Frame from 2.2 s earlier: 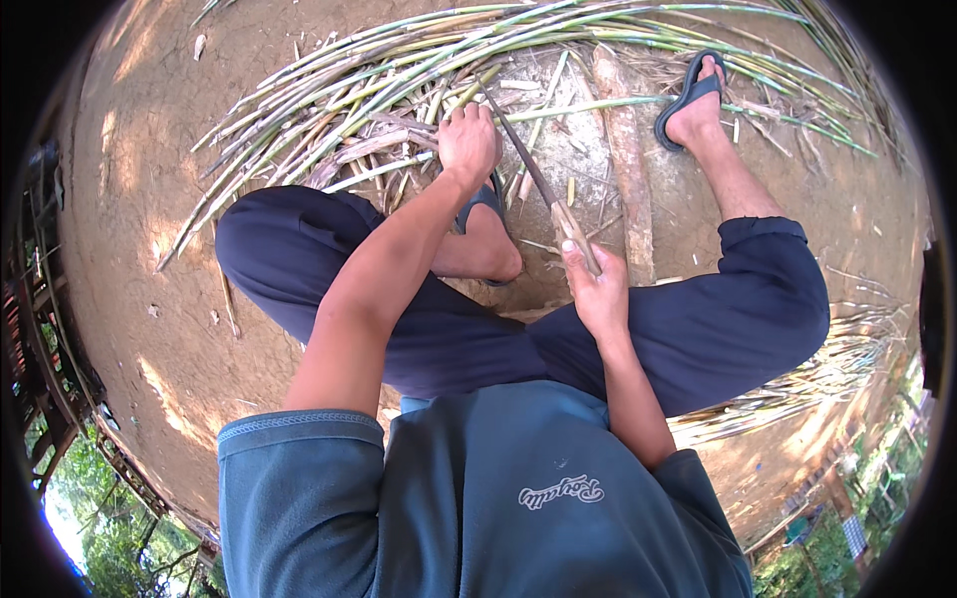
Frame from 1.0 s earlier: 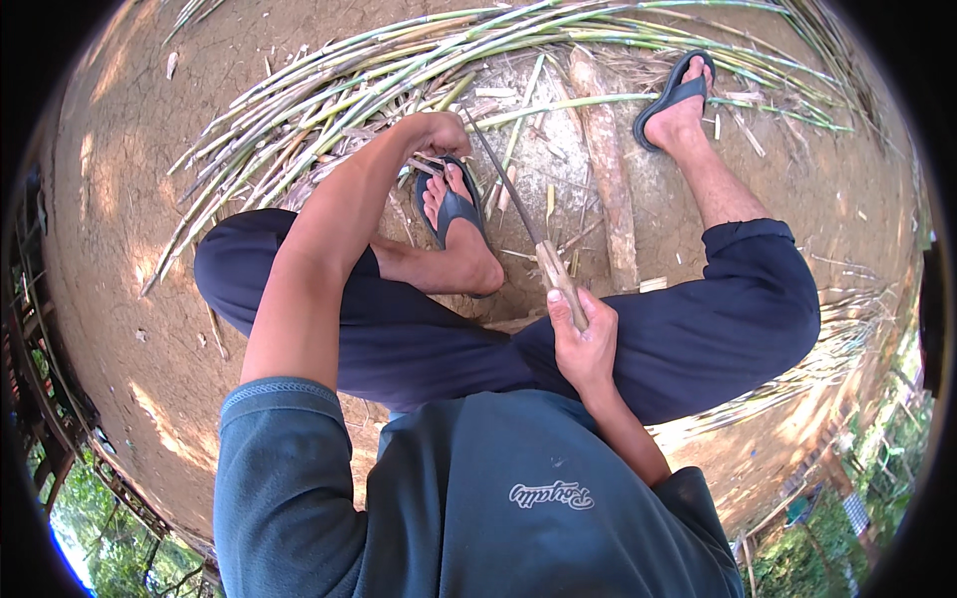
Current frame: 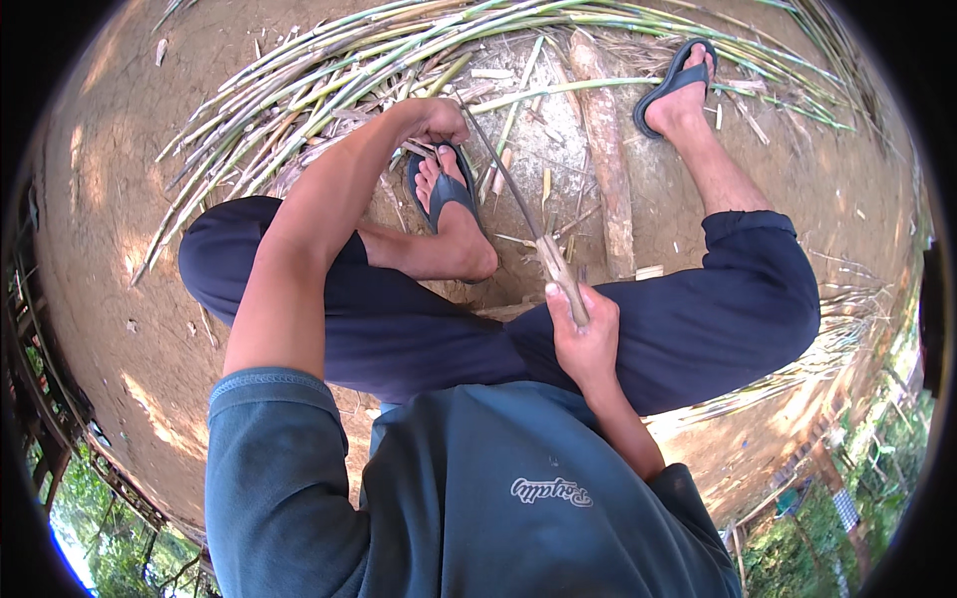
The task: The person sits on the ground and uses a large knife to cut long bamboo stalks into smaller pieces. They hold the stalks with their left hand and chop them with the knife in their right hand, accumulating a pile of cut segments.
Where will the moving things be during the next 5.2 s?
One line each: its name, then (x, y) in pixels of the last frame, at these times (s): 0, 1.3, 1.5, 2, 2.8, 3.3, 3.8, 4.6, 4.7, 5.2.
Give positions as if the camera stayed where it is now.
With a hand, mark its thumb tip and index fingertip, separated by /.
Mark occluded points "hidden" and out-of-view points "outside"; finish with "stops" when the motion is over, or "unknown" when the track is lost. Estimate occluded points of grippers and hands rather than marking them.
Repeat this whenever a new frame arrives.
large knife with wooden handle: (529, 224) (520, 188) (524, 192) (525, 189) (539, 202) (532, 184) (528, 194) (524, 176) (534, 179) (522, 191)
green bamboo stalk: (610, 82) (609, 84) (610, 80) (610, 81) (611, 78) (616, 78) (609, 78) (618, 81) (629, 81) (640, 87)
left hand: (456, 141)/(450, 131) (461, 146)/(453, 135) (466, 144)/(455, 141) (453, 121)/(449, 121) (452, 124)/(445, 121) (457, 123)/(447, 120) (457, 125)/(445, 122) (456, 126)/(438, 108) (463, 125)/(440, 105) (444, 134)/(417, 107)
right hand: (552, 288)/(563, 310) (543, 251)/(551, 264) (545, 247)/(551, 257) (549, 250)/(559, 268) (566, 267)/(571, 280) (555, 250)/(560, 260) (558, 259)/(561, 270) (550, 230)/(557, 247) (555, 232)/(562, 247) (525, 256)/(538, 258)

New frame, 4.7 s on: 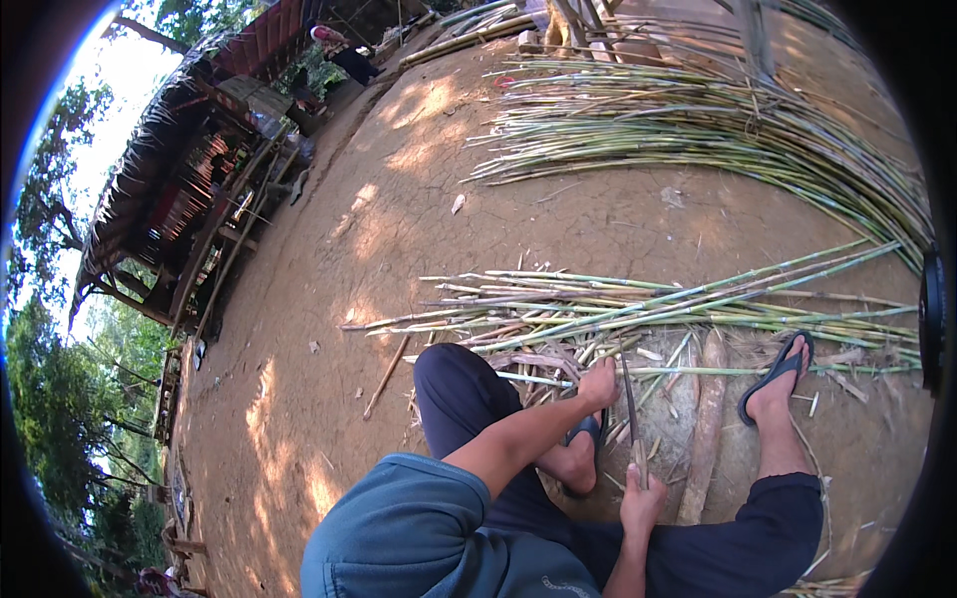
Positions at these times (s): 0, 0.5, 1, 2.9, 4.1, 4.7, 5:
green bamboo stalk: (722, 371) (719, 373) (703, 383) (703, 383) (703, 383) (713, 371) (712, 369)
left hand: (616, 385)/(608, 365) (600, 385)/(592, 360) (546, 268)/(549, 253) (281, 336)/(287, 343) (214, 356)/(216, 353) (608, 375)/(605, 365) (619, 373)/(614, 370)
right hand: (632, 466)/(634, 481) (605, 473)/(614, 482) (602, 462)/(604, 472) (626, 440)/(627, 437) (626, 452)/(627, 449) (630, 492)/(624, 512) (630, 489)/(626, 510)

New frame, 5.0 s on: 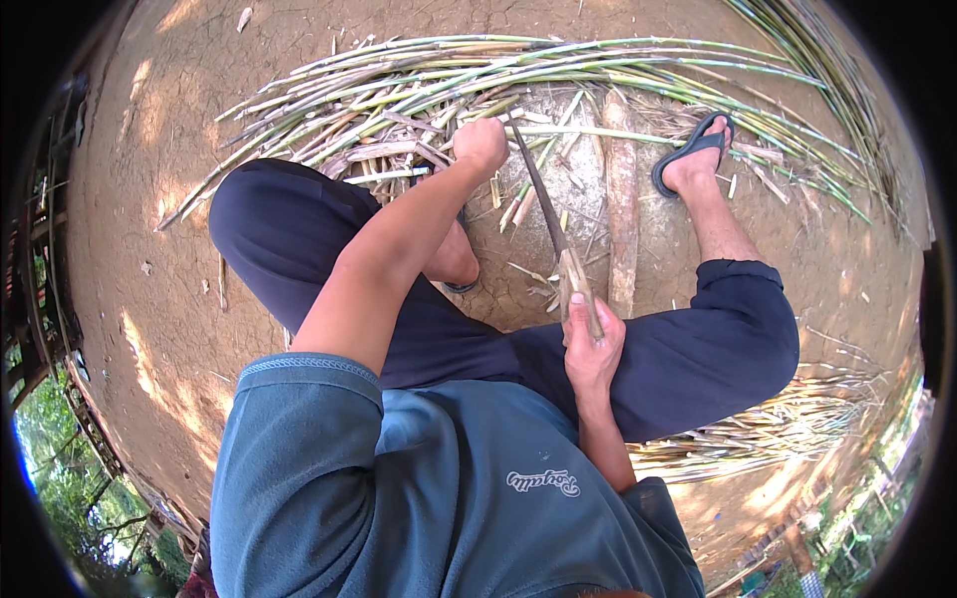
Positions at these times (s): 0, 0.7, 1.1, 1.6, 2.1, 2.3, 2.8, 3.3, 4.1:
large knife with wooden handle: (556, 233) (551, 243) (546, 231) (552, 241) (546, 228) (545, 223) (550, 240) (507, 223) (532, 188)
green bamboo stalk: (640, 136) (634, 133) (633, 131) (637, 136) (640, 134) (638, 127) (644, 135) (684, 138) (787, 293)
left hand: (500, 143)/(491, 141) (493, 138)/(489, 138) (492, 141)/(487, 139) (495, 145)/(487, 143) (497, 149)/(487, 146) (491, 150)/(486, 148) (464, 140)/(455, 140) (543, 140)/(531, 124) (607, 255)/(598, 233)
right hand: (575, 296)/(575, 321) (568, 311)/(571, 335) (562, 302)/(564, 329) (562, 304)/(562, 320) (557, 290)/(561, 306) (556, 291)/(559, 310) (547, 284)/(555, 301) (507, 307)/(539, 276) (716, 238)/(697, 235)

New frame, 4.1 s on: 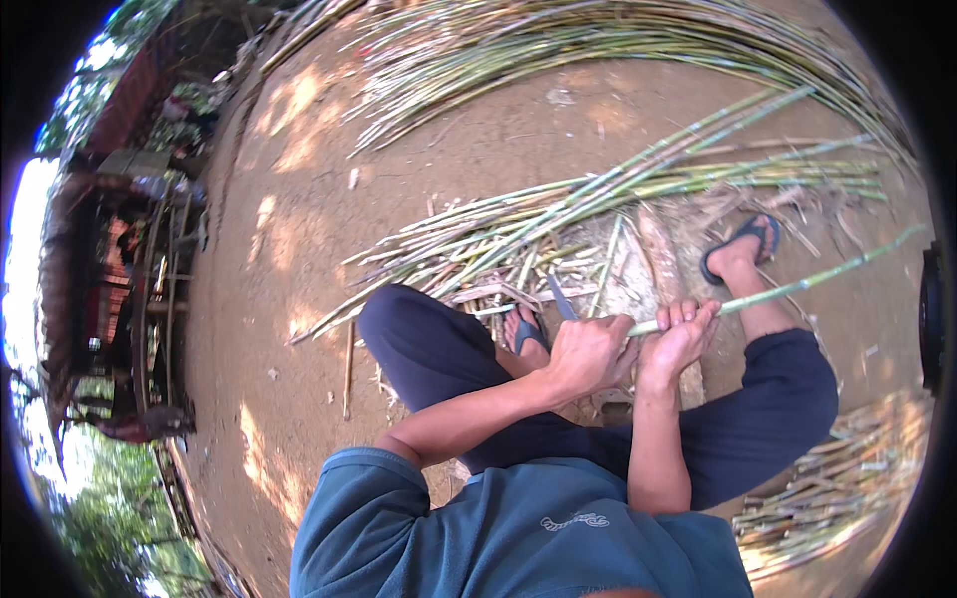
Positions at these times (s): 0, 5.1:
left hand: (630, 343)/(620, 328) (373, 252)/(380, 238)
right hand: (717, 298)/(700, 302) (705, 337)/(686, 280)

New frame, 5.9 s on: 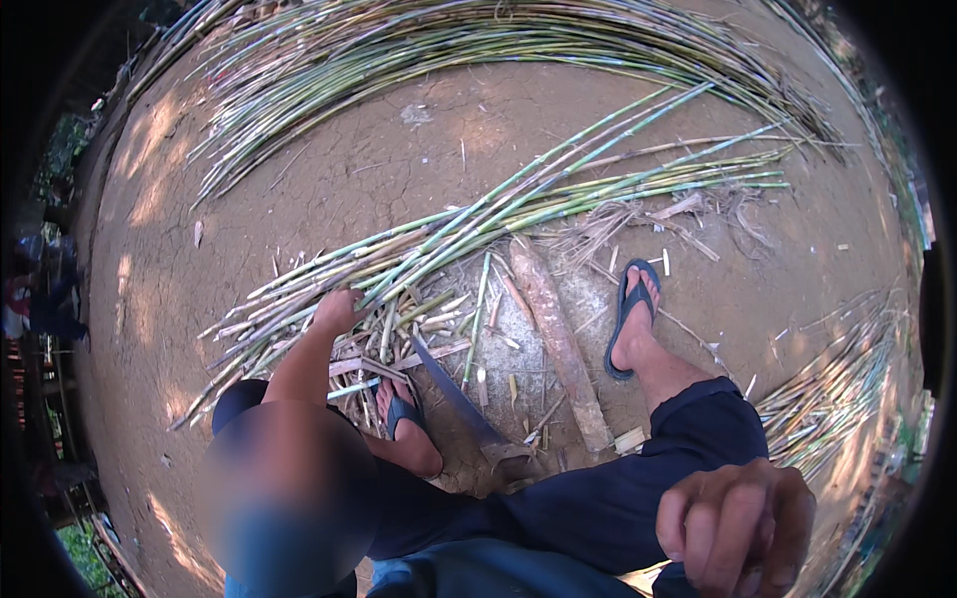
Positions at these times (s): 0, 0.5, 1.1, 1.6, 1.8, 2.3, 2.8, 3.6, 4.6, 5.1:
large knife with wooden handle: (468, 413) (468, 413) (468, 413) (468, 413) (468, 413) (468, 413) (468, 413) (482, 398) (509, 406) (500, 404)
green bamboo stalk: (516, 179) (513, 152) (604, 223) (601, 202) (595, 209) (646, 214) (614, 251) (617, 253) (622, 275) (616, 274)
left hand: (365, 309)/(363, 297) (342, 260)/(323, 252) (547, 270)/(548, 241) (505, 252)/(535, 211) (452, 242)/(438, 218) (443, 271)/(431, 261) (458, 300)/(452, 282) (456, 289)/(456, 277) (469, 328)/(469, 319) (475, 328)/(464, 321)
right hand: outside/(789, 587) (725, 536)/(683, 485) (723, 284)/(680, 277) (686, 216)/(678, 220) (691, 214)/(682, 225) (718, 209)/(714, 212) (521, 391)/(525, 372) (513, 466)/(517, 460) (528, 478)/(540, 479) (533, 468)/(527, 478)

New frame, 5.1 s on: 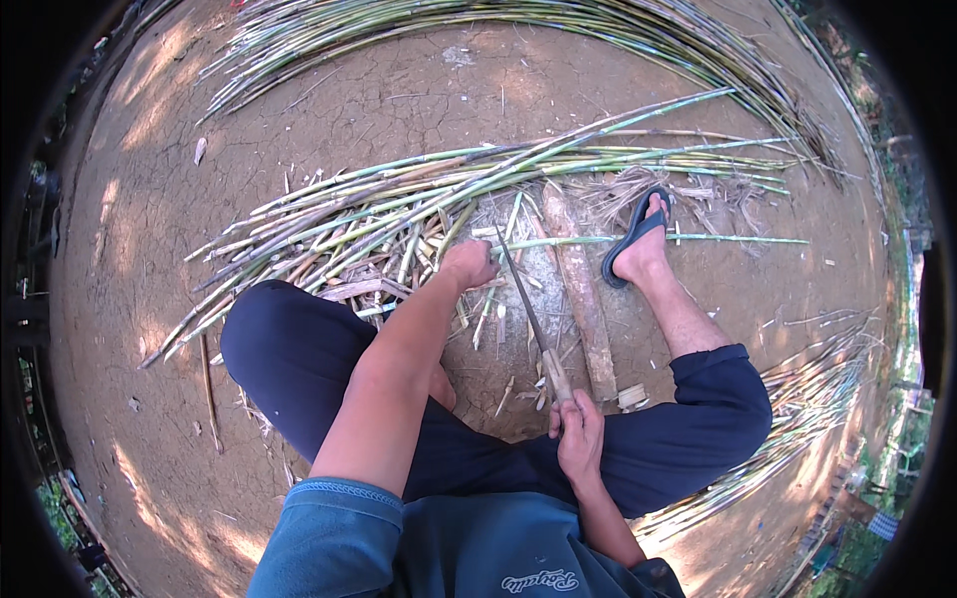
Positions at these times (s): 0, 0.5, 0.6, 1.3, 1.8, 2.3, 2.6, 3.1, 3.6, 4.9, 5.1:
large knife with wooden handle: (538, 332) (557, 330) (561, 331) (556, 314) (552, 314) (561, 345) (545, 294) (557, 327) (569, 354) (556, 322) (567, 341)
right hand: (569, 400)/(559, 412) (579, 399)/(586, 413) (579, 397)/(590, 415) (573, 377)/(583, 393) (570, 374)/(572, 388) (580, 404)/(584, 418) (560, 345)/(565, 363) (573, 385)/(574, 392) (587, 414)/(586, 419) (571, 377)/(573, 386) (590, 405)/(589, 417)

